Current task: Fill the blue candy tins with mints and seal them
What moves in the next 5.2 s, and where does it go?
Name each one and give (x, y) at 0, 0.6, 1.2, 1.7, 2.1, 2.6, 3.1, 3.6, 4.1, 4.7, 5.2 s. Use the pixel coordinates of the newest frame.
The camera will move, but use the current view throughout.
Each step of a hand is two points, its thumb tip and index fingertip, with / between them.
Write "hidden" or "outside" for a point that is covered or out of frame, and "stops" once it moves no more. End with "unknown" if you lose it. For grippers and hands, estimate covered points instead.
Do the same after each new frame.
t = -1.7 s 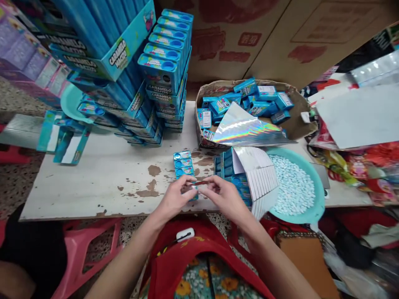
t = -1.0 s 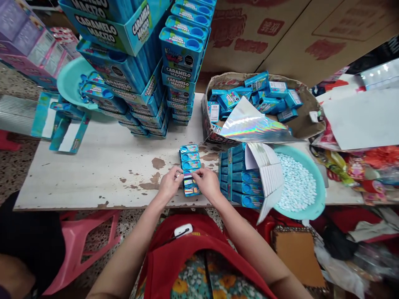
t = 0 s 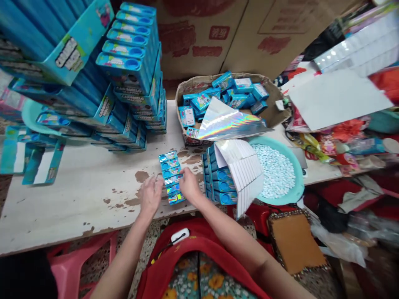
holographic sticker sheet: (242, 172) (237, 180) (236, 184) (244, 178) (244, 178) (244, 178) (239, 181) (238, 182) (243, 176) stops
holographic seal strip: hidden hidden (231, 142) (209, 167) (168, 173) (170, 171) hidden hidden hidden hidden hidden
holographic seal strip: hidden hidden hidden hidden hidden hidden hidden (236, 142) (228, 157) (167, 171) (168, 165)
left hand: (165, 178)/(164, 174) (224, 143)/(221, 144) (222, 142)/(222, 145) (204, 166)/(203, 169) (159, 175)/(161, 175) (159, 174)/(159, 171) (238, 139)/(229, 139) (227, 139)/(226, 140) (227, 160)/(227, 155) (161, 173)/(161, 179) (159, 165)/(163, 170)
right hand: (183, 181)/(179, 175) (237, 143)/(237, 133) (243, 152)/(240, 150) (213, 164)/(211, 165) (172, 171)/(172, 171) (176, 175)/(177, 167) (253, 151)/(256, 141) (242, 153)/(242, 147) (238, 156)/(239, 158) (171, 170)/(172, 172) (173, 162)/(175, 160)

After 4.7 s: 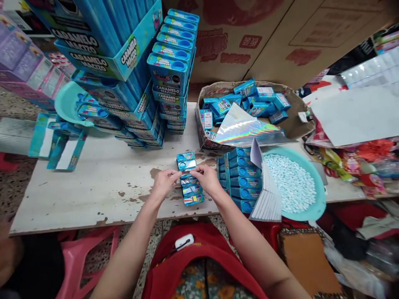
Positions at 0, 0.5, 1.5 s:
left hand: (181, 172)/(180, 178) (177, 165)/(179, 170) (255, 141)/(254, 142)
right hand: (191, 171)/(191, 173) (191, 163)/(193, 161) (258, 149)/(260, 138)

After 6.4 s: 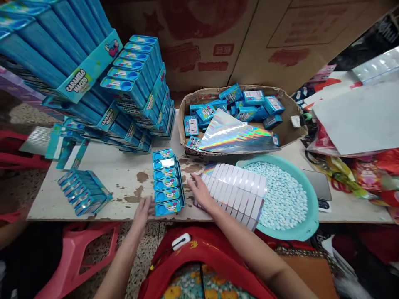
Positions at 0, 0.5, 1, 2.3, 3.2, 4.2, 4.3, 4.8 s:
stacked trays of blue candy tins: (168, 183) (146, 181) (148, 178) stops
holographic sticker sheet: (234, 194) (234, 194) (213, 196) (196, 198) (183, 199) (183, 199) (183, 199) (197, 197)
holographic seal strip: hidden hidden hidden (194, 189) (129, 211) (139, 204) stops
right hand: (194, 180)/(193, 172) (163, 177)/(165, 174) (201, 172)/(204, 173) (198, 191)/(195, 190) (131, 214)/(138, 204) (143, 202)/(148, 200) (156, 195)/(159, 191) (181, 183)/(186, 174)

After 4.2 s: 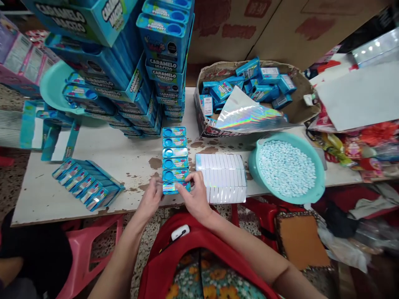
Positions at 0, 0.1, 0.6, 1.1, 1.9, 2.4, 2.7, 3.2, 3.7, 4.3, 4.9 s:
holographic sticker sheet: (221, 178) (221, 178) (225, 175) (228, 176) (228, 176) (229, 177) (229, 177) (229, 177) (225, 177) (259, 182) (276, 207)
holographic seal strip: hidden hidden hidden hidden (216, 167) (235, 169) (198, 178) (173, 176) (176, 173) stops
left hand: (164, 184)/(163, 183) (162, 187)/(160, 189) (207, 180)/(204, 172) (203, 159)/(204, 161) (200, 158)/(203, 162) (231, 172)/(231, 176) (191, 184)/(192, 181) (166, 174)/(163, 172) (173, 208)/(170, 214) (211, 171)/(217, 172) (257, 199)/(245, 190)
right hand: (183, 183)/(188, 181) (195, 175)/(197, 170) (201, 165)/(204, 155) (207, 165)/(210, 152) (220, 166)/(218, 166) (244, 168)/(243, 171) (208, 175)/(210, 178) (179, 172)/(182, 168) (213, 167)/(218, 154) (264, 194)/(259, 198) (306, 215)/(331, 197)

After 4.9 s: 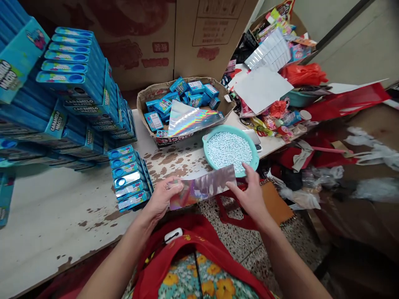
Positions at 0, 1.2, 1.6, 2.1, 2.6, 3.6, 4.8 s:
stacked trays of blue candy tins: (130, 179) (130, 179) (130, 179) (130, 179) (130, 179) (130, 179) (140, 167)
holographic sticker sheet: (203, 187) (211, 250) (210, 261) (219, 229) (216, 223) (178, 212) (177, 195)
left hand: (185, 186)/(182, 183) (221, 229)/(217, 218) (218, 232)/(218, 236) (212, 230)/(205, 231) (210, 224)/(202, 226) (160, 216)/(164, 214) (137, 171)/(147, 170)
right hand: (225, 184)/(237, 166) (227, 222)/(223, 213) (229, 225)/(224, 218) (229, 209)/(231, 215) (217, 211)/(218, 211) (187, 199)/(194, 201) (183, 185)/(187, 188)

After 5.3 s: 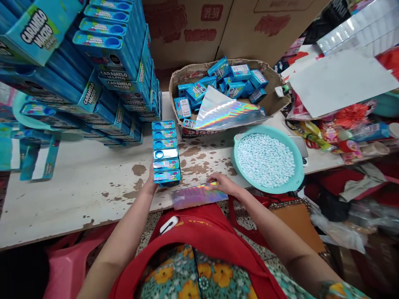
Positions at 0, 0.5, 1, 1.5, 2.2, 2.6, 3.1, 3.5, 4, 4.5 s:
holographic seal strip: hidden hidden hidden (216, 180) (212, 185) (167, 155) (170, 152) stops
right hand: (208, 190)/(208, 183) (220, 188)/(221, 185) (224, 182)/(221, 180) (224, 188)/(219, 180) (217, 180)/(218, 182) (168, 154)/(171, 157) (183, 147)/(186, 142) (221, 179)/(221, 174) (219, 194)/(216, 181) (223, 197)/(218, 191)

